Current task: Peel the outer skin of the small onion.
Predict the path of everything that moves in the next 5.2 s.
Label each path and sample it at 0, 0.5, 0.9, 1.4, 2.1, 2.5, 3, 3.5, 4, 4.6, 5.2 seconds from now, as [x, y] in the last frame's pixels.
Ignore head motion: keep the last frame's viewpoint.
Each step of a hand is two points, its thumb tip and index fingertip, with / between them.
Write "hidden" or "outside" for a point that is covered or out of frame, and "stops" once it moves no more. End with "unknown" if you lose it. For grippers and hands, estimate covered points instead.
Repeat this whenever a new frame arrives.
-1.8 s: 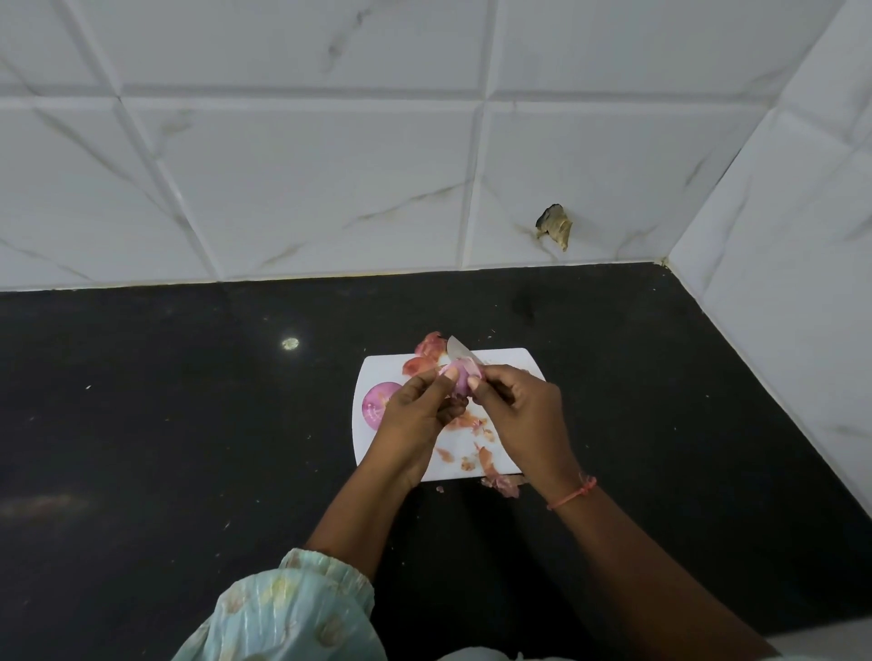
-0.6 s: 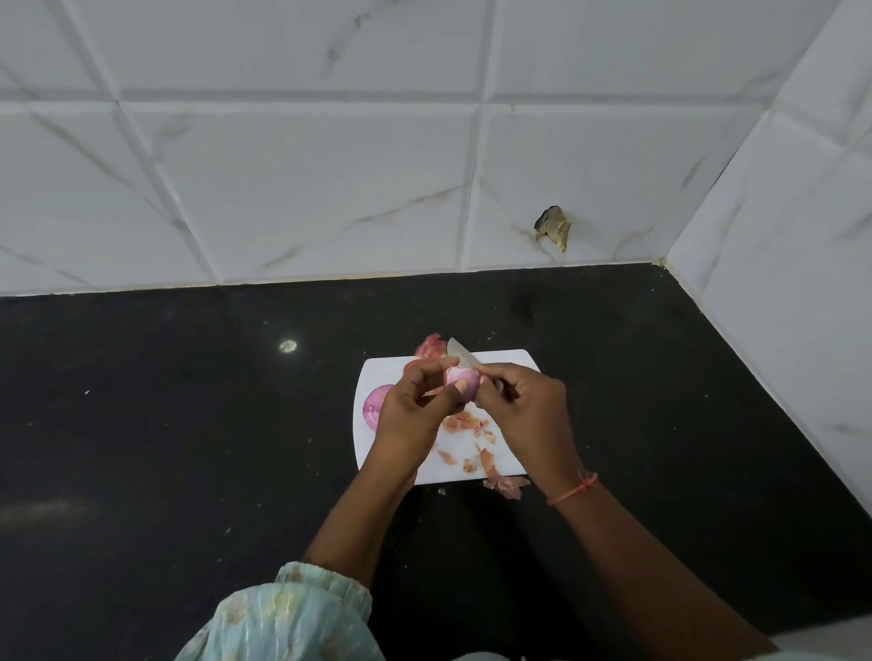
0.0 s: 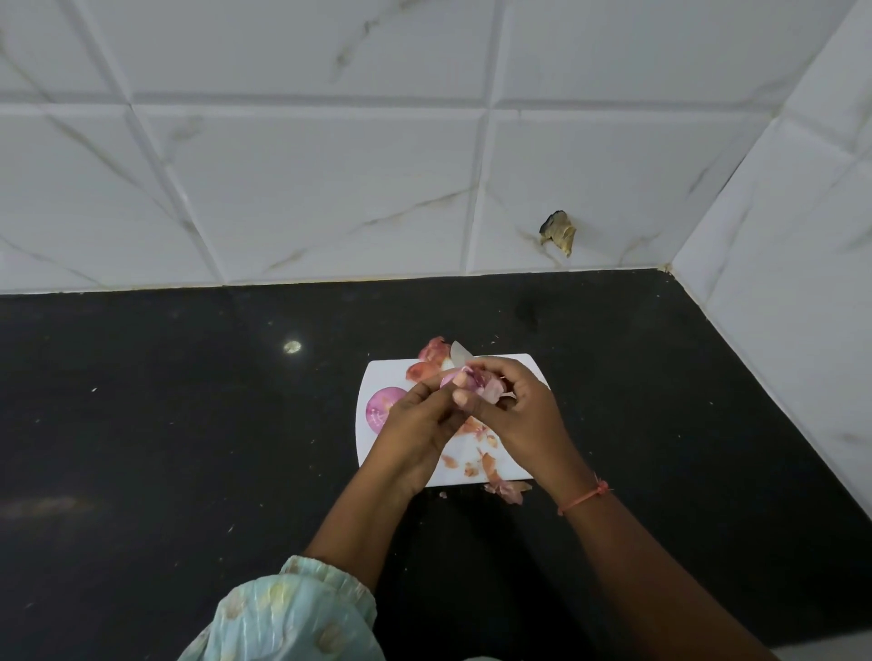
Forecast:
black-handled kitchen knife: [465, 357] [467, 360] [481, 381] [467, 358] [464, 355] stops
left hand: [464, 380]/[469, 376] [455, 379]/[466, 384] [442, 378]/[459, 380] [453, 378]/[457, 367] [455, 380]/[453, 366] [469, 385]/[457, 367] [462, 379]/[465, 366] [457, 376]/[470, 373] [463, 383]/[475, 385] [462, 385]/[463, 377] [452, 374]/[467, 367]
right hand: [460, 387]/[467, 367] [486, 376]/[482, 374] [502, 378]/[493, 370] [463, 383]/[467, 361] [464, 387]/[462, 360] [474, 379]/[475, 365] [466, 378]/[467, 356] [477, 381]/[474, 360] [476, 371]/[474, 363] stops

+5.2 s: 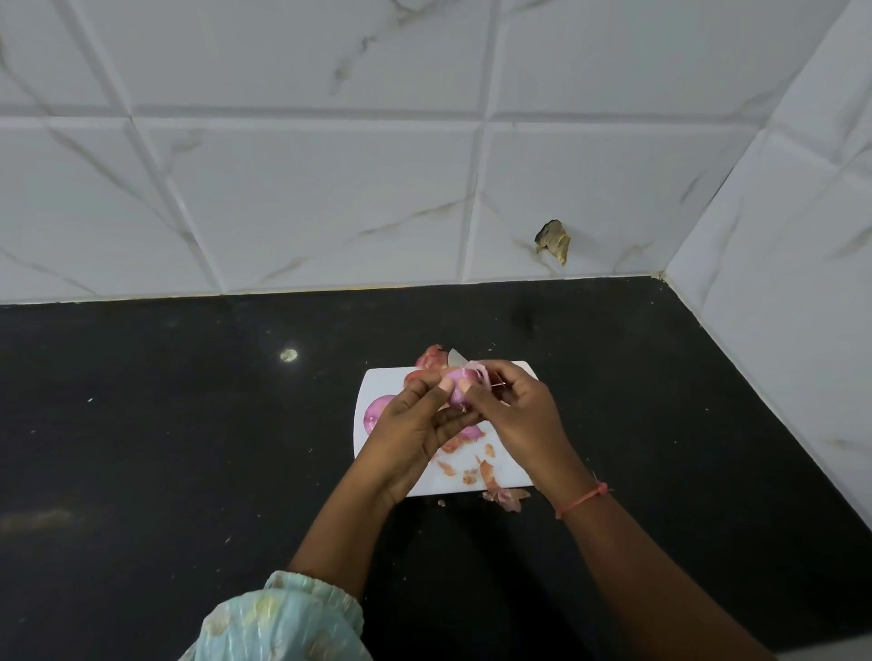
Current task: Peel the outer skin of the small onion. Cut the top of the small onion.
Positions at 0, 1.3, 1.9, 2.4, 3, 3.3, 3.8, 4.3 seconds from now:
small red onion: [459, 387] [442, 394] [464, 409] [481, 423] [481, 414] [474, 415] [471, 410] [478, 412]
black-handled kitchen knife: [458, 360] [492, 398] [508, 385] [512, 397] [501, 388] [491, 391] [487, 385] [493, 380]
left hand: [450, 382]/[464, 374] [430, 372]/[460, 396] [464, 405]/[457, 389] [474, 418]/[476, 404] [475, 412]/[481, 396] [469, 416]/[474, 403] [454, 405]/[473, 401] [464, 391]/[499, 405]
right hand: [467, 378]/[469, 367] [513, 416]/[514, 394] [524, 414]/[531, 383] [521, 403]/[510, 423] [491, 405]/[494, 422] [481, 400]/[481, 418] [481, 399]/[472, 420] [486, 394]/[485, 424]

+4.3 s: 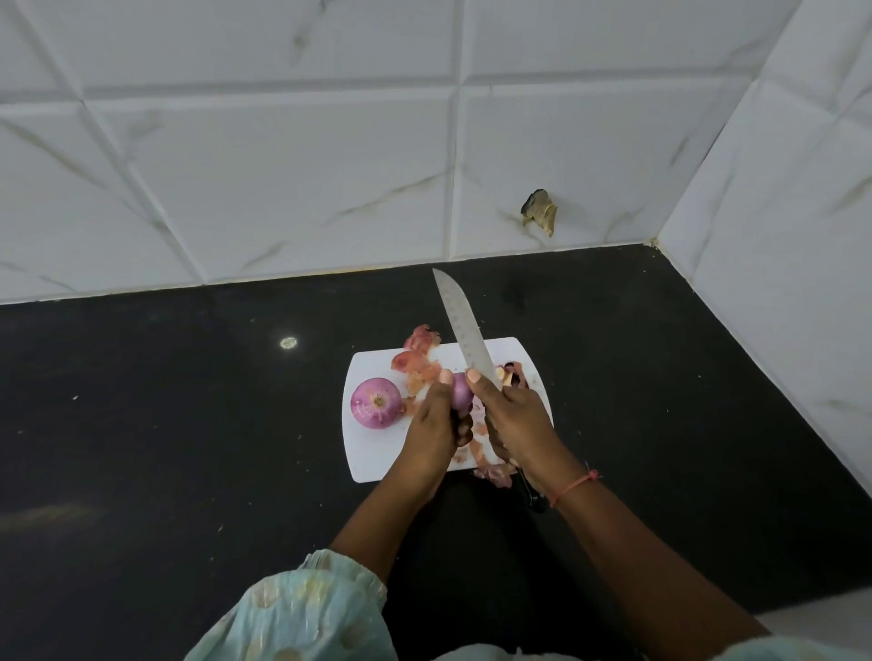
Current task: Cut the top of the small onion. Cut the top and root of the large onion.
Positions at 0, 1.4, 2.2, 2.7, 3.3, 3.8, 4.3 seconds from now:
large red onion: [376, 402] [376, 402] [372, 374] [402, 370] [405, 381] [388, 393] [395, 405]
black-handled kitchen knife: [478, 358] [504, 373] [490, 349] [459, 349] [446, 368] [429, 378] [425, 383]
left hand: [447, 370]/[485, 383] [471, 393]/[458, 362] [389, 373]/[370, 361] [388, 340]/[434, 360] [386, 346]/[435, 372] [372, 368]/[412, 382] [373, 383]/[415, 393]
right hand: [471, 373]/[472, 403] [512, 405]/[520, 399] [491, 381]/[502, 382] [465, 370]/[461, 392] [453, 388]/[460, 414] [433, 396]/[431, 407] [430, 401]/[420, 413]

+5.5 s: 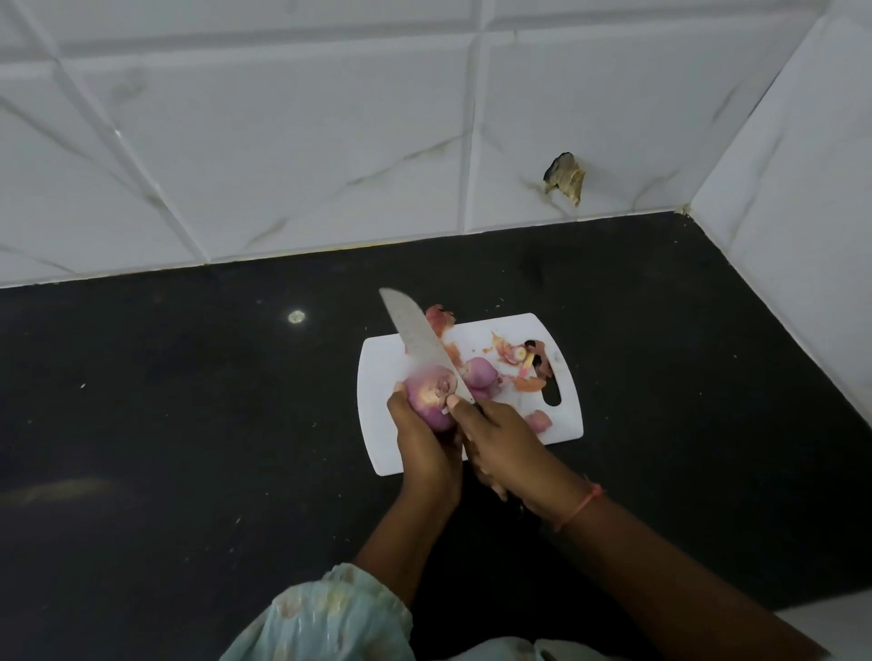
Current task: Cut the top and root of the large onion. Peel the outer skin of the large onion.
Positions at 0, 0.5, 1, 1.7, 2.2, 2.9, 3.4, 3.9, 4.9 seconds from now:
large red onion: [432, 398] [427, 388] [433, 385] [447, 387] [438, 389] [425, 382] [420, 384] [433, 380] [439, 371]
black-handled kitchen knife: [443, 369] [450, 373] [448, 370] [458, 345] [456, 346] [509, 350] [546, 350] [556, 362] [554, 362]
left hand: [406, 381]/[448, 372] [409, 359]/[443, 368] [408, 369]/[439, 368] [433, 361]/[441, 357] [435, 371]/[435, 371] [411, 358]/[431, 368] [410, 360]/[437, 369] [423, 366]/[442, 366] [440, 356]/[432, 339]
right hand: [452, 395]/[450, 432] [471, 390]/[482, 426] [466, 398]/[467, 430] [456, 366]/[464, 374] [450, 374]/[461, 367] [495, 385]/[522, 353] [554, 373]/[554, 382] [572, 385]/[571, 376] [465, 367]/[463, 361]

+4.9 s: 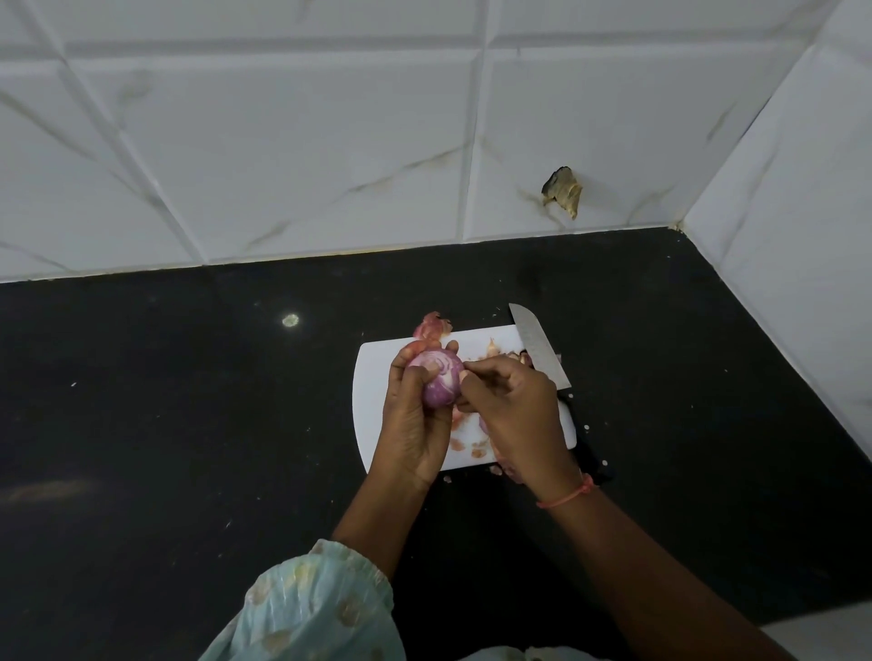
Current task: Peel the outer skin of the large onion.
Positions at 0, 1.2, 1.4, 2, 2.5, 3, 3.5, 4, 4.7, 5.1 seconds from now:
left hand: [438, 363]/[430, 346] [443, 356]/[465, 376] [457, 380]/[447, 354] [462, 396]/[426, 342] [457, 398]/[430, 346] [468, 400]/[436, 347] [440, 377]/[447, 362] [408, 351]/[448, 366] [424, 360]/[439, 347] [422, 360]/[439, 349]
right hand: [462, 375]/[460, 368] [463, 358]/[450, 359] [483, 372]/[469, 373] [442, 376]/[447, 359] [450, 372]/[451, 368] [460, 370]/[458, 372] [477, 356]/[456, 361] [505, 370]/[496, 360] [439, 375]/[444, 341] [434, 367]/[439, 344]

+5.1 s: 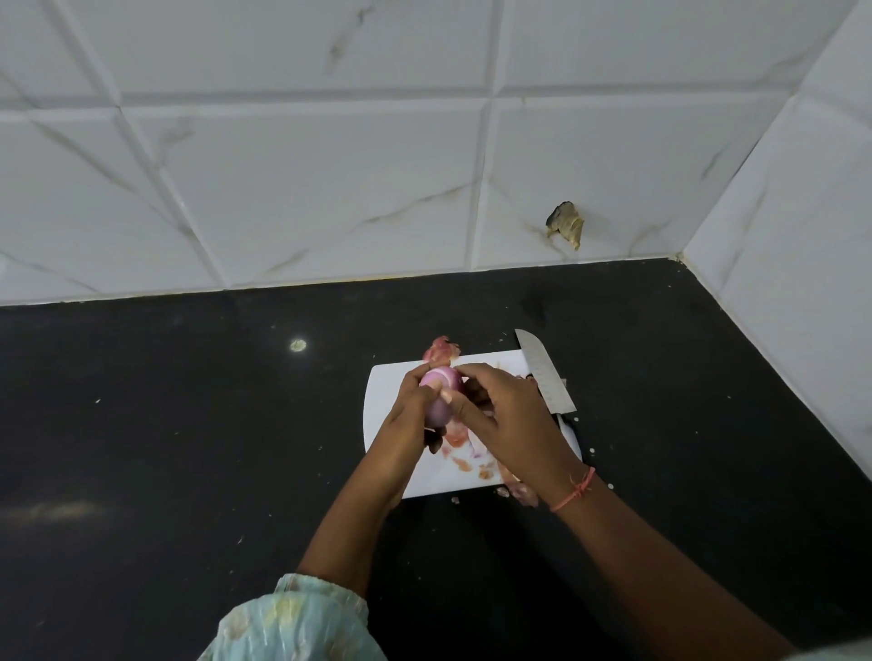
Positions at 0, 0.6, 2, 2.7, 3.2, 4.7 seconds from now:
left hand: [432, 380]/[449, 370] [438, 381]/[451, 371] [457, 409]/[452, 352] [455, 418]/[446, 359] [425, 374]/[438, 359] [426, 360]/[466, 388]
right hand: [445, 386]/[449, 365] [450, 383]/[452, 379] [458, 370]/[450, 346] [455, 373]/[453, 360] [496, 356]/[470, 371] [446, 384]/[447, 348]

